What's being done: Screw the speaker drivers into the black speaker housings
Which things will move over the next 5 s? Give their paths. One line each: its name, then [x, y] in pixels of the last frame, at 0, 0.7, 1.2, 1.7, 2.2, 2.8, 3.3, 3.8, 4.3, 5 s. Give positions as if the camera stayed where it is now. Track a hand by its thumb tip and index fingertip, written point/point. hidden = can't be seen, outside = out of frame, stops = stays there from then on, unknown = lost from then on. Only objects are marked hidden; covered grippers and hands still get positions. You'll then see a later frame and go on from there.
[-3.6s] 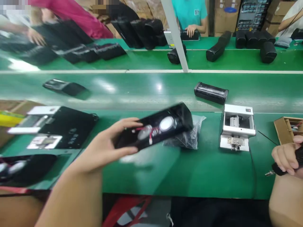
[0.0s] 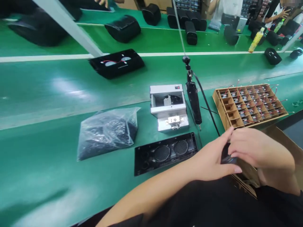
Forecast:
round speaker driver with red wire: [229, 155] [268, 135] [250, 157] [188, 154] [183, 150] [180, 150] stops
round speaker driver with red wire: hidden hidden hidden [138, 100] [129, 176] [153, 157] [158, 155] [161, 156] stops
left hand: [242, 176]/[238, 139] [239, 96]/[235, 94] [239, 90]/[233, 89] [102, 103]/[146, 99] [135, 179]/[124, 169] [153, 164]/[157, 154] [156, 157]/[161, 155] [157, 159]/[165, 149] [155, 162]/[163, 153] [156, 162]/[164, 153]
right hand: [231, 154]/[232, 159] [272, 143]/[268, 132] [257, 163]/[249, 145] [189, 162]/[183, 149] [187, 154]/[178, 149] [185, 152]/[176, 147] [182, 151]/[176, 148] stops

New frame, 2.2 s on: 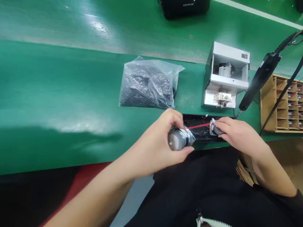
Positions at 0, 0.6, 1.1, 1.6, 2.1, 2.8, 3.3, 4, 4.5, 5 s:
black electric screwdriver: [259, 81] [259, 81] [259, 81] [259, 81] [259, 81] [259, 81] [259, 81] [259, 81] [252, 81] outside
round speaker driver with red wire: [181, 138] [197, 126] [199, 124] [200, 126] [197, 127] [198, 127] [198, 128] [198, 127] [195, 124] [195, 124]
left hand: [189, 144]/[180, 131] [198, 133]/[202, 125] [200, 127]/[201, 126] [198, 129]/[205, 122] [195, 130]/[200, 125] [195, 130]/[201, 124] [195, 130]/[203, 125] [196, 130]/[202, 126] [215, 133]/[217, 127] [214, 130]/[217, 125]
right hand: [222, 134]/[214, 126] [220, 131]/[212, 123] [220, 130]/[212, 124] [220, 129]/[212, 127] [220, 129]/[211, 126] [220, 130]/[210, 125] [219, 131]/[210, 125] [223, 131]/[212, 124] [248, 91]/[252, 78] outside/[292, 78]

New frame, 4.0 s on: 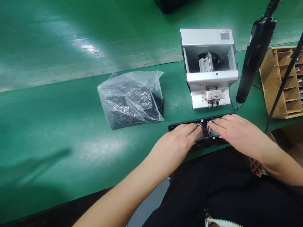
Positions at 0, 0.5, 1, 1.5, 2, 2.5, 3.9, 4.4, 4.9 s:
black electric screwdriver: [255, 60] [247, 65] outside hidden hidden [302, 117] [276, 120] [271, 109] hidden
left hand: [194, 137]/[201, 130] [214, 138]/[215, 130] [214, 132]/[216, 125] [215, 133]/[217, 126] [216, 134]/[217, 130] stops
right hand: [223, 132]/[211, 126] [243, 81]/[247, 61] outside/[301, 49] unknown

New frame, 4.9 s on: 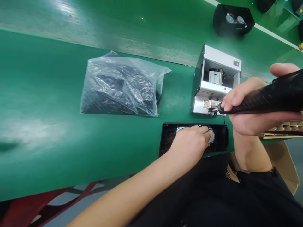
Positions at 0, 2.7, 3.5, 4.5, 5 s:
black electric screwdriver: [272, 96] [273, 174] [264, 95] [260, 139] [237, 126]
left hand: [205, 144]/[207, 138] [205, 142]/[208, 136] [207, 147]/[207, 143] [206, 153]/[202, 145] [202, 150]/[203, 143]
right hand: [297, 128]/[256, 75] [236, 176]/[241, 145] outside/[283, 66] outside/[284, 100] [279, 165]/[233, 113]

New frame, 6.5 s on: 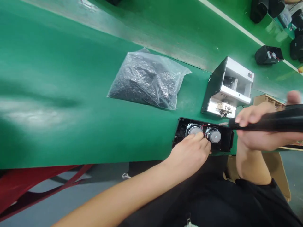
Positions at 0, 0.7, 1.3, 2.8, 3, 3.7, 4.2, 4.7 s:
black electric screwdriver: [277, 121] [274, 101] hidden [243, 147] [243, 147] [239, 153] [235, 175] [241, 176]
left hand: [207, 148]/[203, 150] [205, 148]/[204, 150] [210, 150]/[209, 148] [193, 149]/[186, 119] [194, 149]/[187, 119] [195, 149]/[187, 119] stops
right hand: outside/[277, 99] outside/[279, 81] unknown

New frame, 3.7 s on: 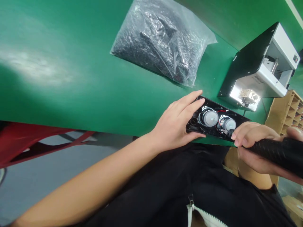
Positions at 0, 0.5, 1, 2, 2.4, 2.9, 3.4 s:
black electric screwdriver: [279, 153] [271, 179] [270, 178] outside outside outside outside
left hand: [207, 136]/[206, 100] [207, 137]/[206, 101] [207, 137]/[206, 102] [200, 129]/[205, 110] [198, 130]/[206, 117] [203, 131]/[211, 125] [206, 131]/[210, 125]
right hand: outside/[301, 133] [235, 160]/[256, 171] [236, 157]/[242, 158] outside outside outside outside

